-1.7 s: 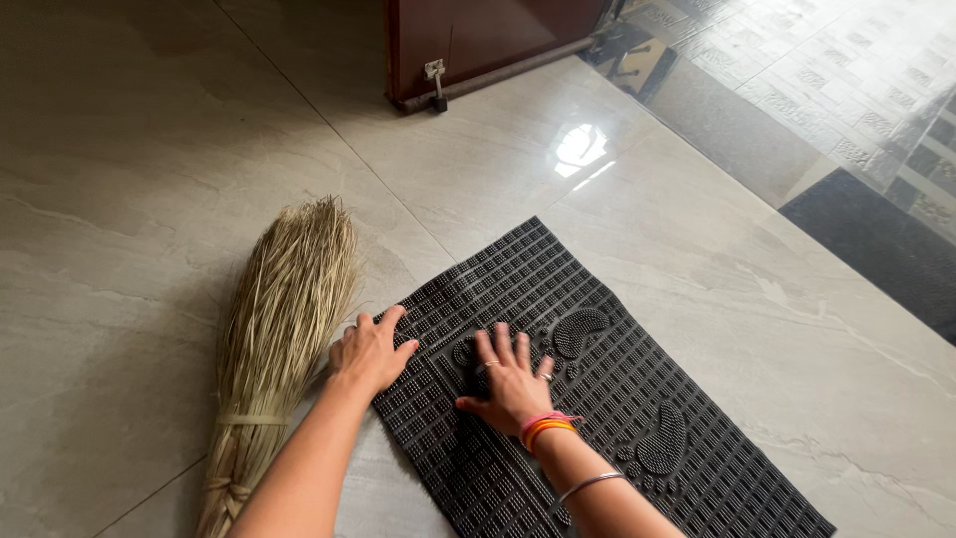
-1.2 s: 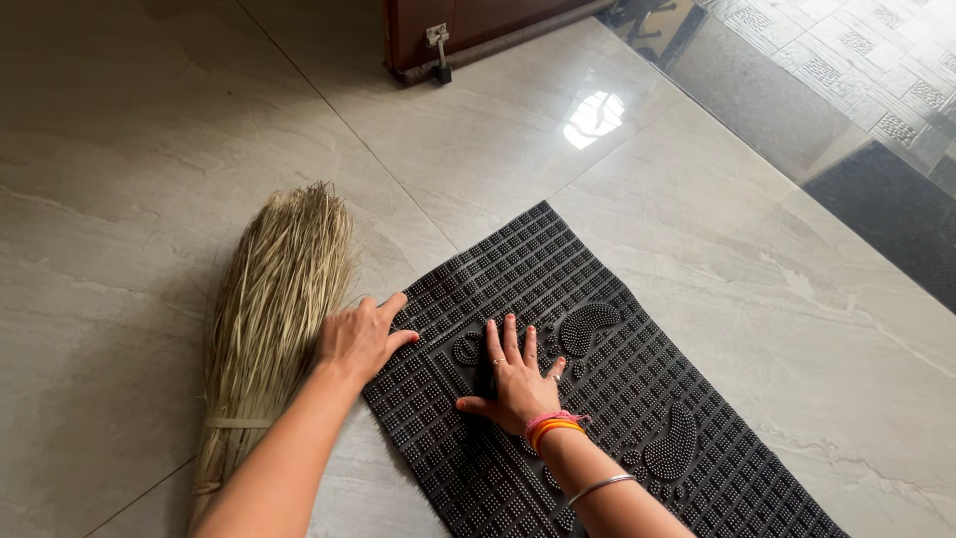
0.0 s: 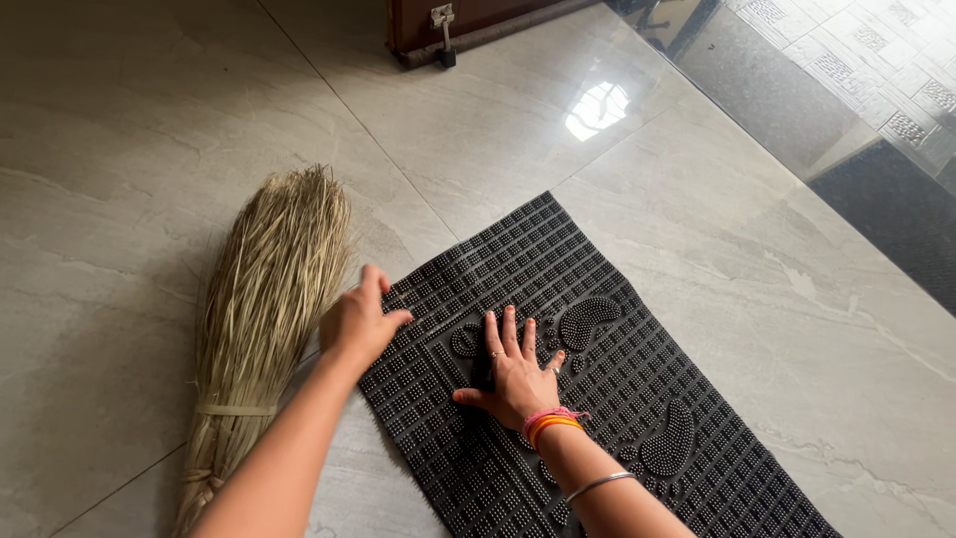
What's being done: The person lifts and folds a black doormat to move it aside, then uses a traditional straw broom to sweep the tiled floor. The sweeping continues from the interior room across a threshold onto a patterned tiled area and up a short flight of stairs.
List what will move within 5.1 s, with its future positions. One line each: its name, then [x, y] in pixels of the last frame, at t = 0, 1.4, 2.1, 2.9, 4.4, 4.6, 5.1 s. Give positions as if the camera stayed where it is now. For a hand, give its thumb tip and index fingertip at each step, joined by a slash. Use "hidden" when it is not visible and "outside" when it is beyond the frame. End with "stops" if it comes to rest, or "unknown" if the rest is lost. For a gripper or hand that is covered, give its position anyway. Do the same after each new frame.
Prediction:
left hand: [408, 311]/[381, 289] [408, 306]/[401, 293] [405, 298]/[400, 294] [403, 286]/[397, 297] [406, 295]/[406, 288] stops

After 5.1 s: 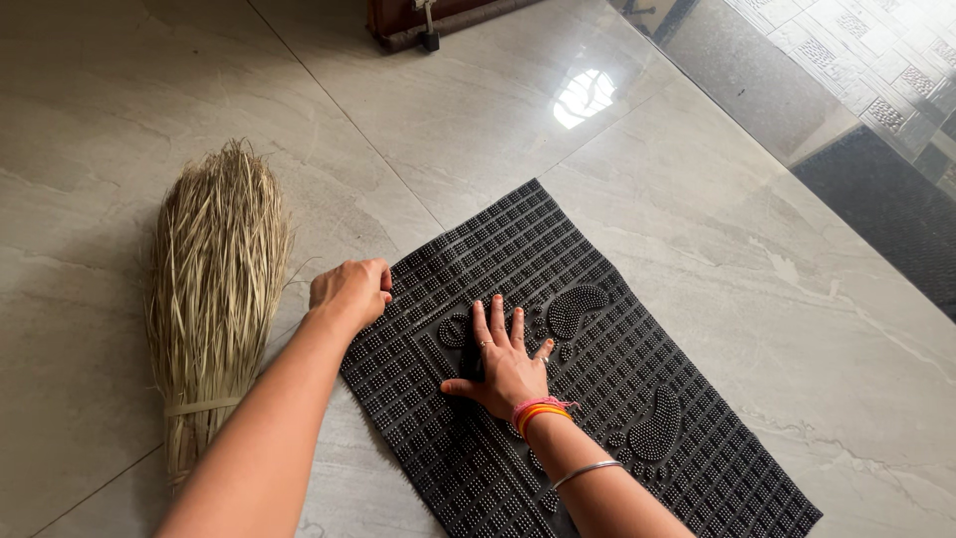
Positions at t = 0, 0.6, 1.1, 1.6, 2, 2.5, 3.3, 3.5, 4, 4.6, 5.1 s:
black rubber doormat: [566, 392] [566, 392] [566, 392] [566, 392] [566, 392] [550, 421] [556, 425] [583, 385] [562, 325] [488, 374] [499, 377]
left hand: [388, 293]/[382, 288] [390, 297]/[390, 282] [410, 295]/[389, 286] [364, 320]/[354, 330] [342, 341]/[332, 362] [379, 376]/[361, 374] [370, 371]/[364, 361] [410, 407]/[399, 391] [448, 375]/[388, 315] [387, 408]/[331, 363] [388, 405]/[360, 367]
right hand: [438, 394]/[478, 300] [439, 394]/[481, 299] [439, 395]/[479, 301] [437, 396]/[493, 309] [441, 428]/[487, 359] outside/[455, 447] [504, 537]/[484, 458] [567, 527]/[537, 432] [832, 429]/[864, 304] [632, 450]/[685, 424] [641, 474]/[675, 454]

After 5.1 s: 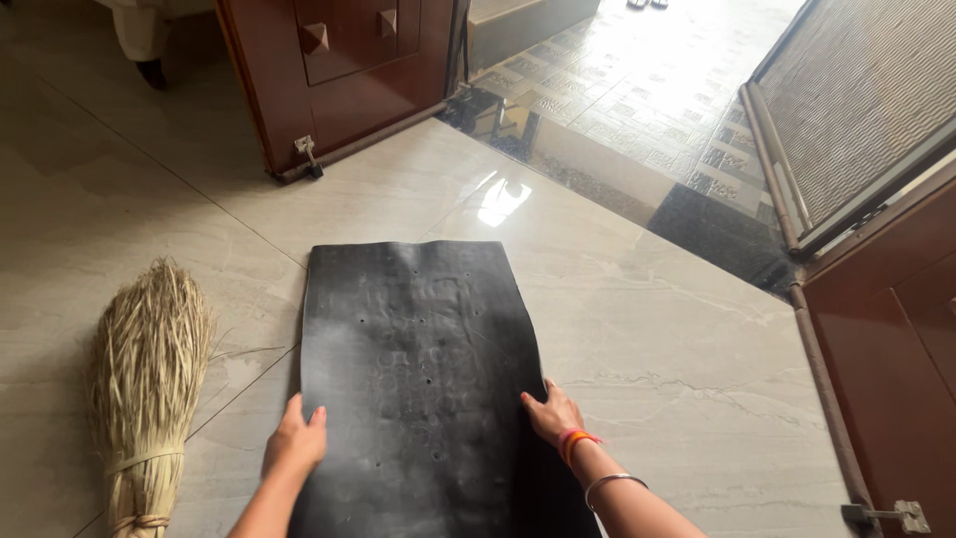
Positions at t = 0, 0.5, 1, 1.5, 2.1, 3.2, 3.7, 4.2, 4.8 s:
black rubber doormat: [424, 392] [443, 281] [450, 384] [443, 342] [447, 298] [447, 381] [464, 296] [477, 334] [478, 356]
left hand: [322, 409]/[295, 392] [315, 244]/[298, 221] [359, 340]/[349, 323] [344, 322]/[327, 314] [337, 234]/[331, 230] [347, 378]/[331, 380] [362, 207]/[358, 228] [397, 319]/[357, 297] [388, 371]/[359, 357]
right hand: [524, 395]/[549, 378] [562, 284]/[574, 259] [539, 370]/[551, 352] [548, 371]/[565, 366] [577, 304]/[581, 286] [546, 396]/[561, 383] [575, 261]/[583, 234] [582, 353]/[590, 367] [563, 401]/[587, 416]

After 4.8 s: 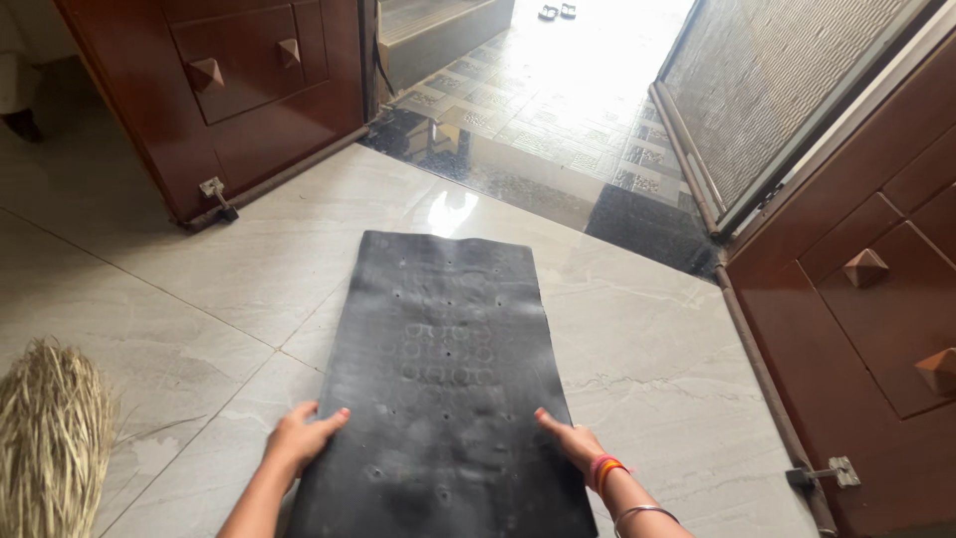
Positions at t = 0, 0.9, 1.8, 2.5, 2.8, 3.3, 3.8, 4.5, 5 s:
black rubber doormat: [447, 380] [462, 386] [460, 388] [396, 414] [355, 410] [433, 422] [439, 435] [490, 359] [491, 396]
left hand: [348, 418]/[313, 406] [501, 462]/[458, 397] [429, 443]/[418, 388] [376, 402]/[391, 379] [364, 371]/[371, 372] [410, 396]/[395, 395] [346, 453]/[318, 416] [405, 338]/[384, 313] [399, 452]/[355, 433]
right hand: [541, 418]/[567, 428] [430, 399]/[495, 359] [455, 407]/[470, 407] [500, 403]/[507, 397] [491, 348]/[500, 312] [468, 407]/[477, 407] [535, 457]/[561, 424] [586, 355]/[603, 324] [595, 456]/[628, 464]

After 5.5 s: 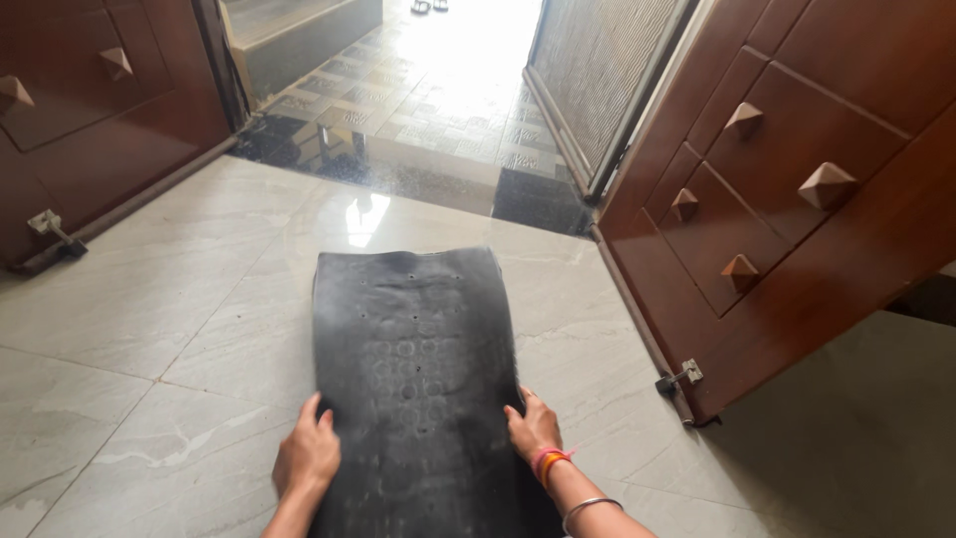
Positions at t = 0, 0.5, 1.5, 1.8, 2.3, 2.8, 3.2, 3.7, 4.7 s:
black rubber doormat: [420, 393] [454, 296] [484, 288] [464, 394] [474, 318] [461, 405] [448, 409] [200, 445] hidden
left hand: [329, 414]/[316, 398] [354, 280]/[348, 261] [385, 300]/[380, 283] [366, 397]/[356, 388] [378, 290]/[374, 275] [377, 439]/[357, 452] [382, 397]/[373, 381] [103, 419]/[93, 391] unknown
right hand: [508, 406]/[519, 385] [543, 317]/[555, 295] [573, 326]/[586, 306] [552, 413]/[569, 401] [563, 331]/[574, 313] [558, 439]/[572, 423] [509, 388]/[516, 368] [333, 378]/[348, 348] unknown

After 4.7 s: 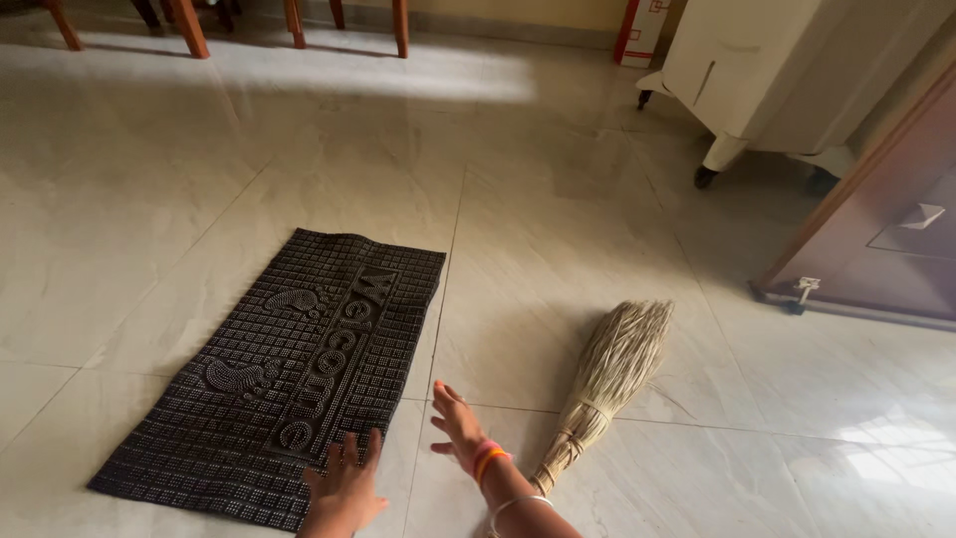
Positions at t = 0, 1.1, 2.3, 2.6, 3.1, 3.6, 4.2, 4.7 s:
straw broom: [590, 411] [590, 411] [490, 418] [619, 507] [540, 494] [718, 488] outside outside
left hand: [388, 496]/[376, 424] [530, 473]/[515, 476] [519, 474]/[491, 437] outside/[600, 511] outside/[545, 506] [685, 503]/[661, 494] [559, 524]/[528, 524] [578, 513]/[535, 510]
right hand: [437, 384]/[439, 381] [589, 479]/[584, 474] [614, 497]/[615, 474] outside/[659, 526] outside [727, 527]/outside outside outside

